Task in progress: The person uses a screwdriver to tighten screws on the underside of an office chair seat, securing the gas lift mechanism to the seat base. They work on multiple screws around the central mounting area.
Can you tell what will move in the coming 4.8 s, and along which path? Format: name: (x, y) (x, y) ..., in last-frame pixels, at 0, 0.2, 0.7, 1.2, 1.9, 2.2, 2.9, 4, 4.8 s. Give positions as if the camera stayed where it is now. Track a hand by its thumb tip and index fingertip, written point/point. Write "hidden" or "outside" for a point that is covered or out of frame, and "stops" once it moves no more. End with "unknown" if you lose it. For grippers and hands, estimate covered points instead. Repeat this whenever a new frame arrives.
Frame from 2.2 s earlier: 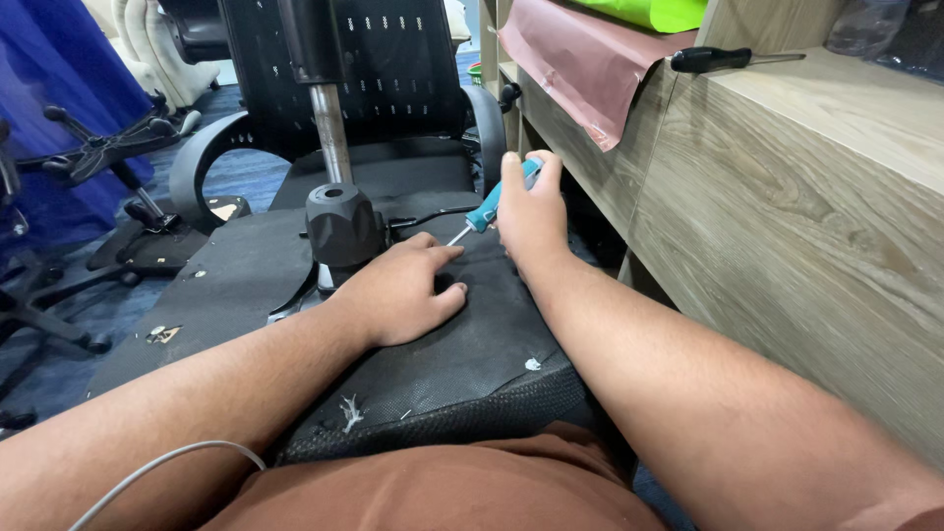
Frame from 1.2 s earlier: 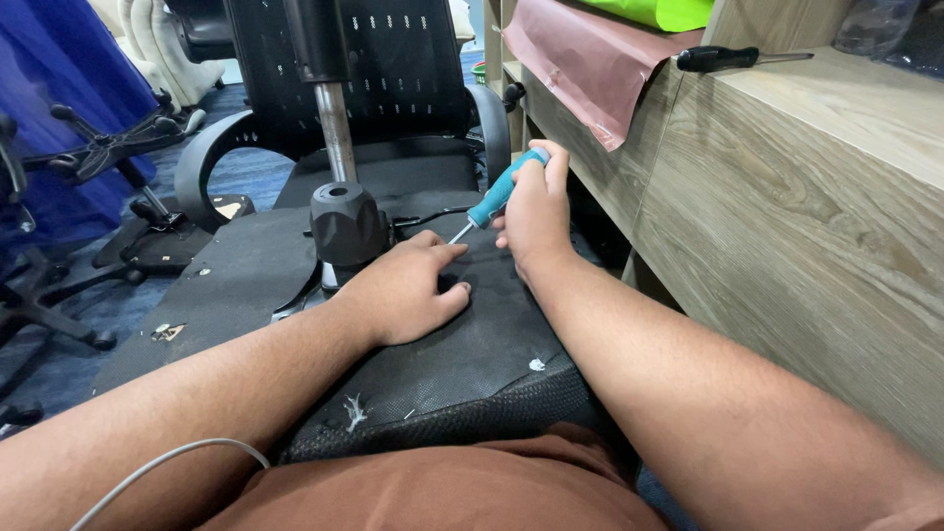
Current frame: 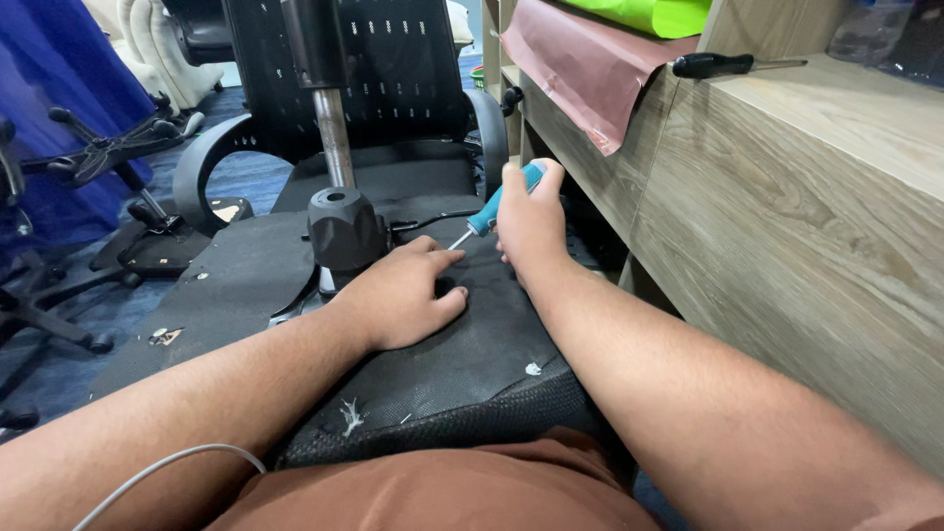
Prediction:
right hand: (511, 177)/(527, 175) (513, 173)/(527, 161) (524, 172)/(525, 157) (521, 169)/(523, 150) (511, 168)/(526, 146) (491, 163)/(529, 144) (493, 165)/(528, 147) (511, 174)/(522, 171) (522, 173)/(522, 146)

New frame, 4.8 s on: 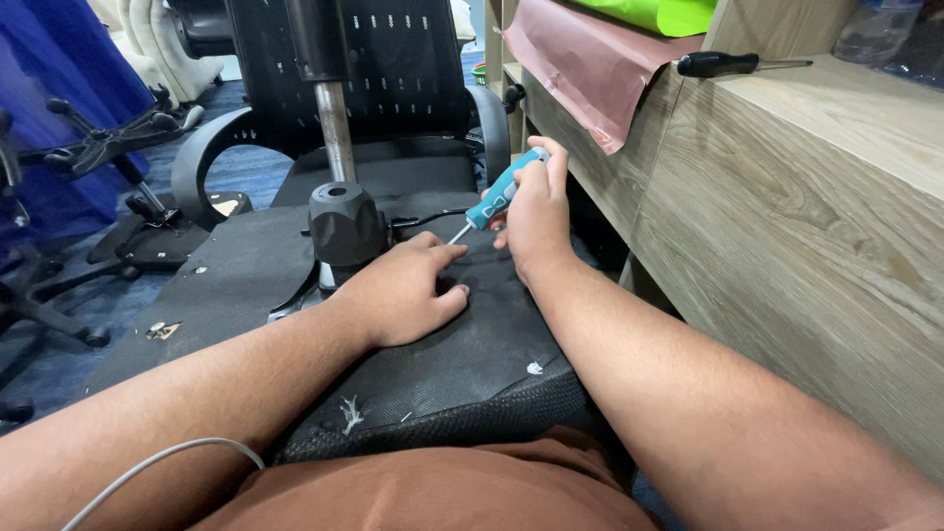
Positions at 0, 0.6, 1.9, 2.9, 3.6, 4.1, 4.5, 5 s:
teal-handled screwdriver: (487, 208) (488, 211) (490, 207) (465, 127) (365, 103) (359, 89) (354, 79) (337, 73)
left hand: (459, 292)/(453, 249) (461, 293)/(456, 247) (461, 267)/(472, 213) (378, 214)/(364, 196) (362, 185)/(364, 175) (358, 180)/(363, 175) (354, 180)/(362, 177) (349, 179)/(358, 180)
right hand: (527, 169)/(526, 142) (500, 152)/(532, 135) (504, 168)/(531, 146) (500, 85)/(542, 49) (360, 43)/(377, 30) unknown

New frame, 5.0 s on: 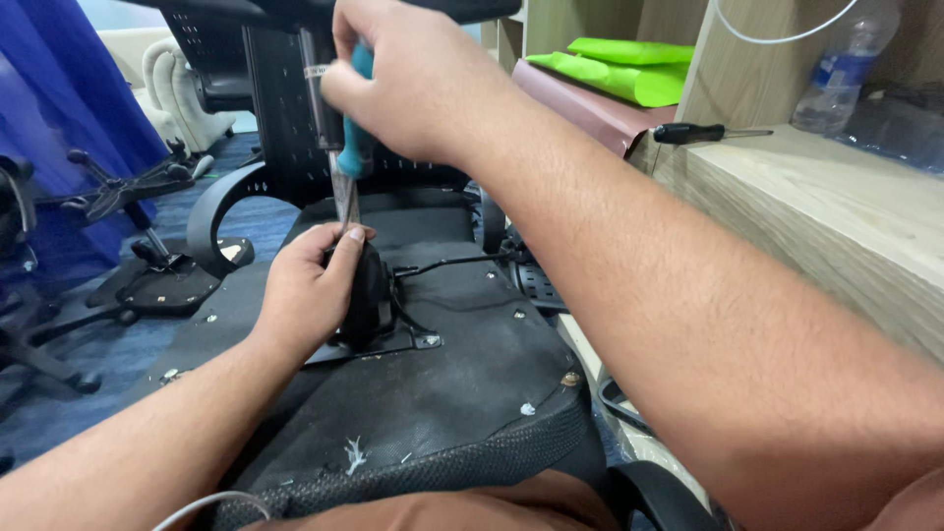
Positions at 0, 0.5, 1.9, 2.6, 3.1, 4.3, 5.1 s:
right hand: (319, 69)/(340, 48) (327, 70)/(348, 54) (330, 66)/(356, 63) (355, 79)/(368, 73) (348, 74)/(359, 67) (350, 75)/(360, 64) (347, 75)/(353, 62)

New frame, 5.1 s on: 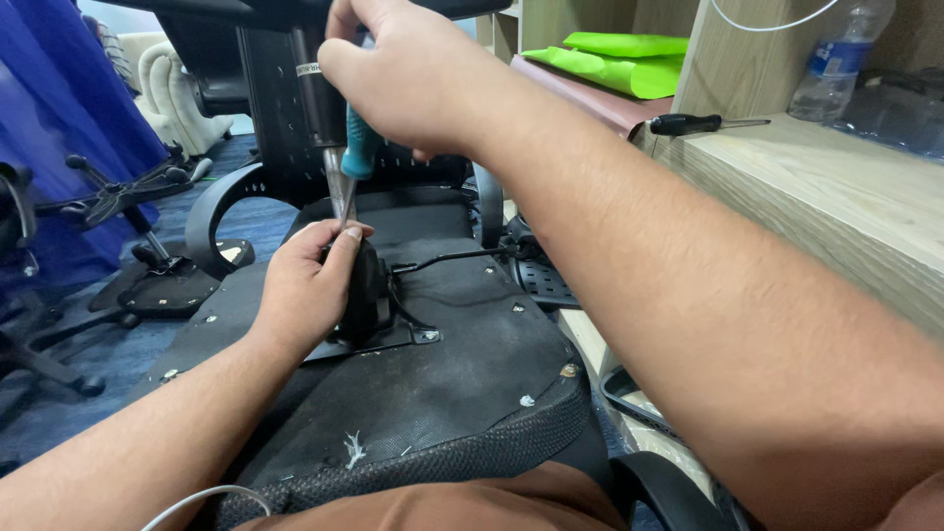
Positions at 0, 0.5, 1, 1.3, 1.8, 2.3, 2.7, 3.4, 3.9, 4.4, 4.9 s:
left hand: (355, 233)/(365, 233) (355, 234)/(364, 233) (355, 234)/(363, 234) (354, 234)/(362, 235) (353, 234)/(361, 234) (354, 234)/(362, 235) (355, 234)/(363, 234) (355, 235)/(362, 235) (355, 234)/(364, 235) (355, 234)/(364, 234) (365, 239)/(352, 212)
right hand: (341, 65)/(347, 52) (322, 77)/(348, 37) (338, 52)/(365, 52) (342, 81)/(356, 58) (348, 74)/(370, 69) (325, 50)/(361, 51) (347, 70)/(379, 66) (358, 80)/(377, 64) (353, 67)/(379, 70) (346, 78)/(373, 61) (332, 67)/(361, 59)

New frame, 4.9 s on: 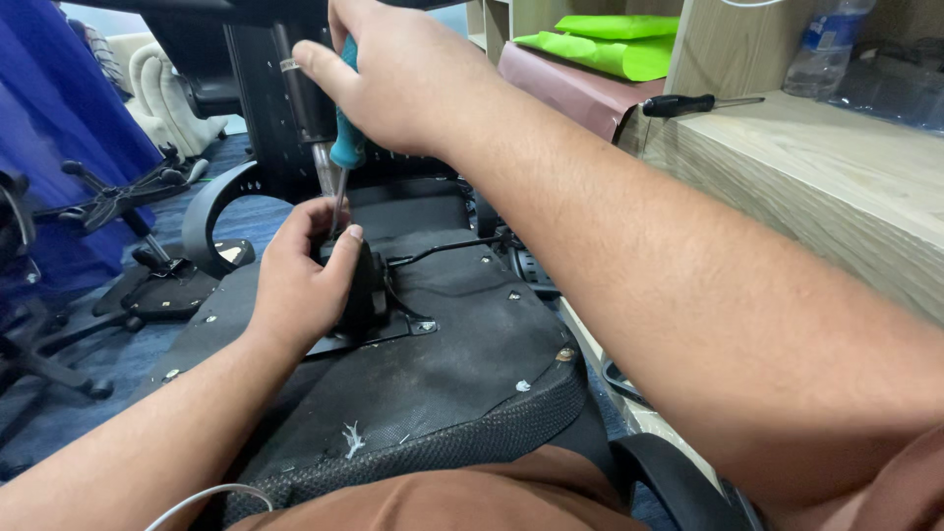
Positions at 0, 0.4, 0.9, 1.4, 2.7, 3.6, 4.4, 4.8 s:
teal-handled screwdriver: (348, 143) (337, 129) (346, 126) (340, 131) hidden (339, 132) (340, 131) (325, 129)
left hand: (356, 229)/(341, 203) (355, 328)/(298, 166) (75, 205)/(163, 164) (323, 234)/(316, 218) (255, 291)/(320, 214) (359, 216)/(361, 191) (347, 220)/(360, 201) (346, 221)/(359, 203)
right hand: (309, 53)/(340, 44) (315, 39)/(327, 34) (326, 43)/(331, 30) (323, 51)/(334, 42) unknown

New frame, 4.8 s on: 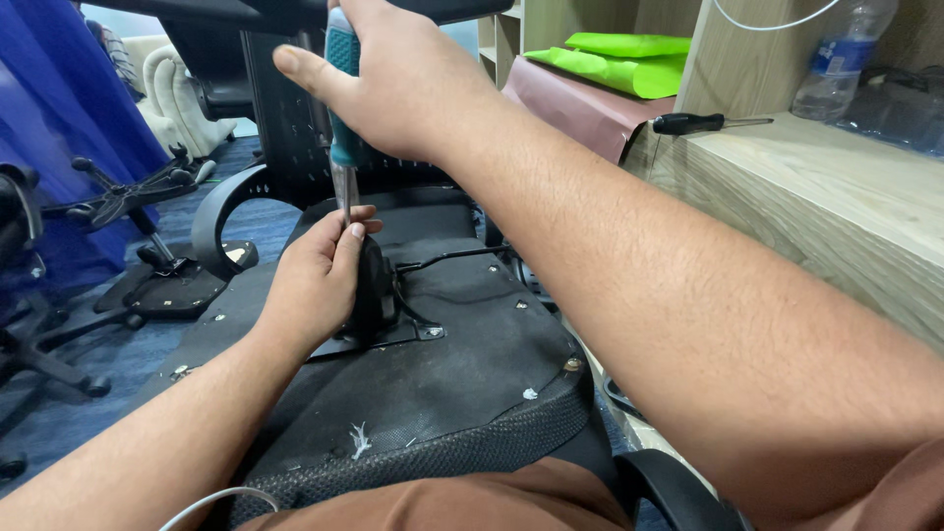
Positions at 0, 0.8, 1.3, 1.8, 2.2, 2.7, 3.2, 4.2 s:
right hand: (290, 56)/outside (313, 62)/(350, 27) (321, 70)/(336, 37) (327, 58)/(349, 45) (324, 57)/(354, 50) (301, 50)/outside (306, 55)/(335, 39) (331, 66)/(345, 49)

